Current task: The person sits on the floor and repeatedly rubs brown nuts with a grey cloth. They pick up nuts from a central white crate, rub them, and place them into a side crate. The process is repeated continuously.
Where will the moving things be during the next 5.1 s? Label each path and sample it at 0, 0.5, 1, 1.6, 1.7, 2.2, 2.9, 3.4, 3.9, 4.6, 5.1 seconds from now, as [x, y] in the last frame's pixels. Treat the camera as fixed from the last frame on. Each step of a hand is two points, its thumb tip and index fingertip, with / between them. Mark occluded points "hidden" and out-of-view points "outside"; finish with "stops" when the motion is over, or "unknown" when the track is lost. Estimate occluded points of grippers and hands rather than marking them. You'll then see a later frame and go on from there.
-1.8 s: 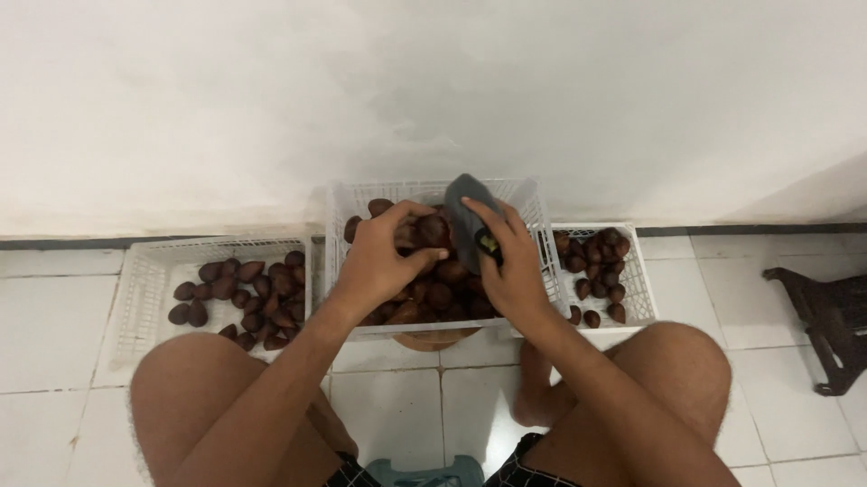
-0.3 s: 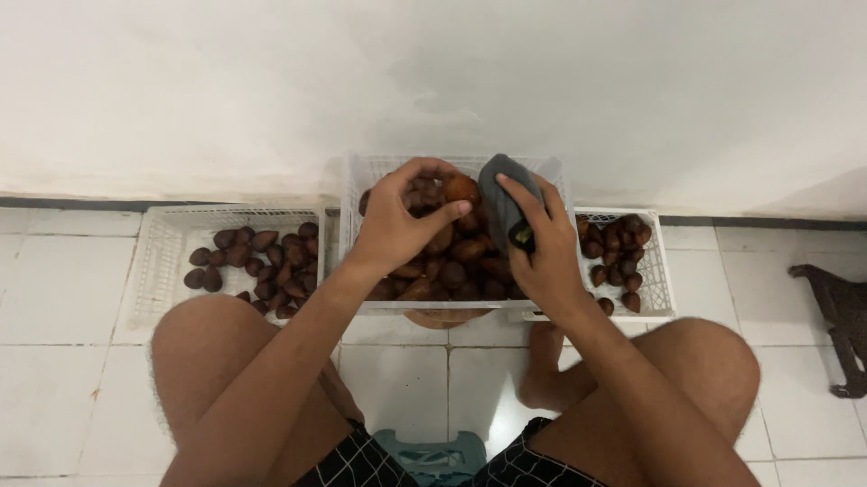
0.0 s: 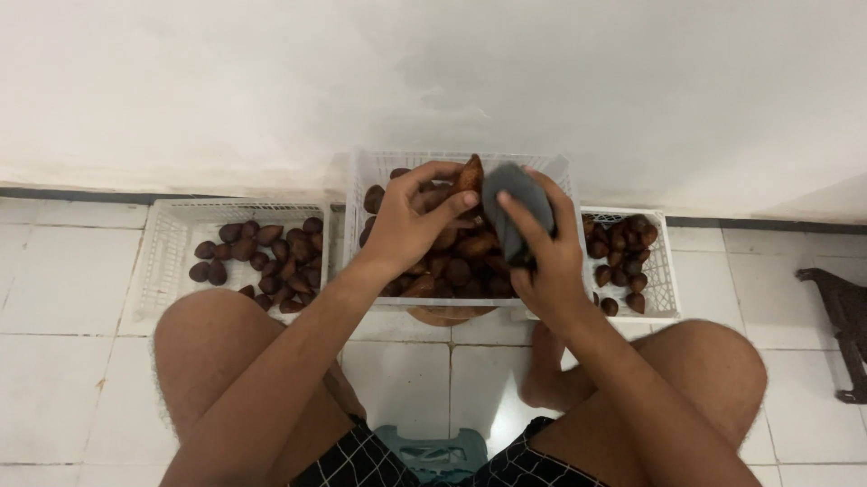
grey cloth: [516, 207] [533, 180] [546, 190] [531, 206] [530, 202] [522, 188] [532, 182] [544, 185] [501, 211] [491, 223] [484, 210]
brown teardrop-shaped fruit: [469, 177] [486, 201] [488, 208] [485, 204] [486, 206] [494, 209] [489, 194] [475, 193] [461, 202] [524, 207] [545, 181]
left hand: [483, 198]/[478, 170] [505, 220]/[498, 188] [500, 232]/[486, 175] [491, 218]/[497, 174] [490, 221]/[496, 178] [506, 231]/[504, 177] [500, 216]/[488, 190] [492, 213]/[482, 173] [486, 227]/[487, 185] [488, 183]/[483, 151] [505, 207]/[465, 167]
right hand: [514, 224]/[500, 190] [542, 211]/[525, 154] [555, 205]/[537, 163] [536, 220]/[517, 186] [532, 222]/[510, 189] [534, 227]/[503, 175] [551, 211]/[526, 157] [556, 212]/[530, 158] [519, 230]/[480, 209] [504, 229]/[524, 173] [526, 201]/[551, 145]

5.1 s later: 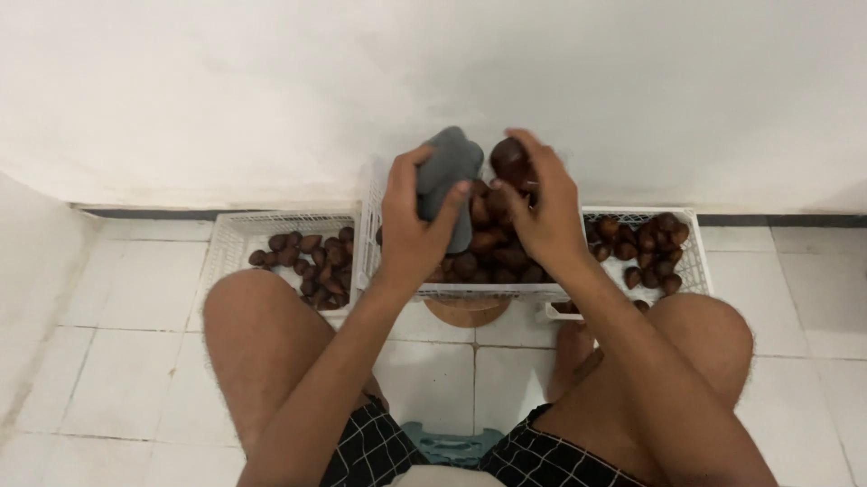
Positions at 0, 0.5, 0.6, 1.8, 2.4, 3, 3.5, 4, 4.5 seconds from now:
grey cloth: [448, 183] [458, 187] [461, 184] [451, 210] [429, 218] [442, 218] [432, 211] [453, 230] [450, 220]
brown teardrop-shaped fruit: [511, 160] [496, 168] [493, 170] [479, 190] [462, 209] [470, 210] [479, 200] [464, 202] [479, 207]
left hand: [463, 178]/[433, 148] [465, 168]/[456, 150] [472, 162]/[459, 136] [436, 174]/[435, 165] [429, 195]/[430, 185] [447, 204]/[441, 182] [421, 180]/[419, 165] [442, 194]/[447, 182] [453, 205]/[446, 178]
right hand: [497, 179]/[510, 127] [489, 189]/[492, 136] [486, 192]/[491, 138] [467, 206]/[493, 175] [453, 224]/[471, 189] [463, 220]/[460, 189] [474, 216]/[490, 181] [457, 217]/[476, 180] [470, 217]/[465, 185]

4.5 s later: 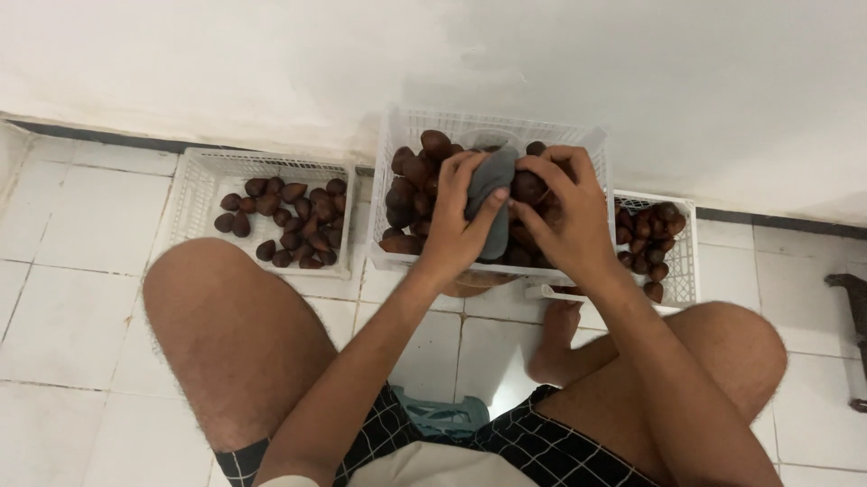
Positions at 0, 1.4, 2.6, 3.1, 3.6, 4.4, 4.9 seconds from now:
grey cloth: [492, 198] [481, 181] [481, 192] [467, 192] [469, 206] [409, 187] [357, 181]
brown teardrop-shaped fruit: [528, 187] [550, 174] [508, 174] [493, 173] [510, 178] [461, 206] [442, 220]
left hand: [501, 182]/[492, 148] [476, 164]/[472, 131] [478, 169]/[466, 137] [461, 169]/[457, 136] [464, 171]/[472, 140] [361, 150]/[398, 162] [297, 147]/[357, 150]
right hand: [514, 197]/[518, 160] [537, 192]/[577, 151] [493, 201]/[510, 154] [487, 188]/[506, 152] [490, 196]/[518, 146] [469, 225]/[463, 188] [447, 237]/[445, 199]

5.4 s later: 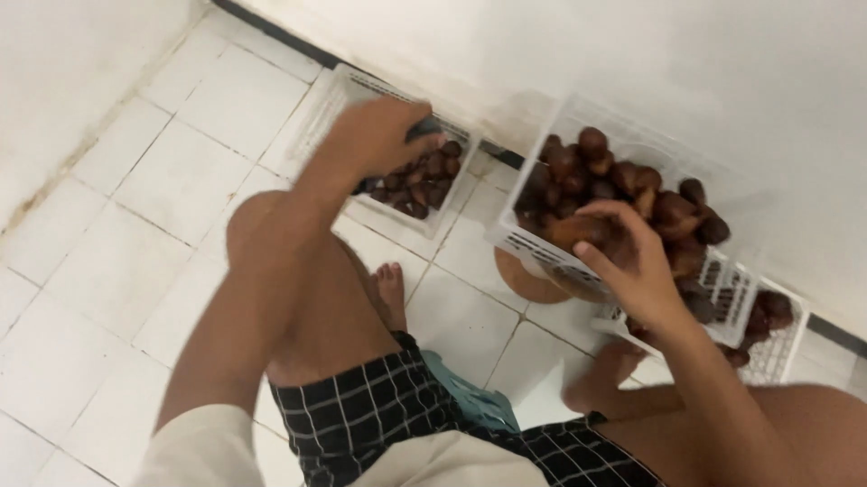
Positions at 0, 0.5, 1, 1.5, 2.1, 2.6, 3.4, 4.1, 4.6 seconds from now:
grey cloth: [413, 138] [343, 133] [347, 126] [381, 117] [520, 119] [653, 148] [722, 148] [751, 159] [757, 156]
brown teardrop-shaped fruit: [578, 233] [422, 214] hidden hidden hidden hidden hidden hidden hidden
brown teardrop-shaped fruit: hidden hidden hidden hidden hidden [667, 208] [773, 137] [780, 162] [769, 174]
left hand: [442, 138]/[414, 135] [386, 101]/[355, 112] [386, 89]/[361, 106] [421, 92]/[408, 89] [555, 101]/[535, 88] [696, 137]/[688, 100] [770, 107]/[747, 89] [790, 139]/[778, 97] [783, 142]/[789, 97]
right hand: [578, 241]/[580, 214] [410, 211]/[419, 210] [436, 208]/[435, 202] [458, 248]/[450, 258] [661, 207]/[673, 185] [657, 224]/[667, 193] [786, 152]/[803, 114] [800, 161]/[782, 128] [760, 170]/[769, 157]

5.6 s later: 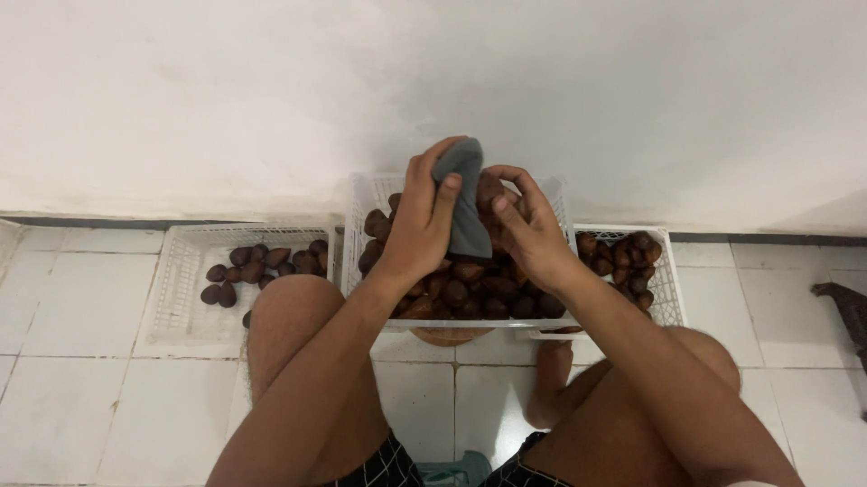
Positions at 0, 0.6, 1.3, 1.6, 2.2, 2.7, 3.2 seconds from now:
grey cloth: [463, 198] [457, 206] [456, 207] [461, 208] [464, 212] [471, 214] [460, 209]
left hand: [454, 169]/[458, 132] [450, 178]/[452, 145] [449, 178]/[451, 143] [456, 185]/[455, 145] [466, 196]/[464, 151] [473, 198]/[471, 156] [451, 186]/[456, 153]
right hand: [499, 198]/[485, 175] [496, 197]/[479, 187] [476, 213]/[475, 181] [496, 198]/[477, 176] [493, 199]/[474, 180] [509, 187]/[480, 185] [492, 202]/[474, 182]

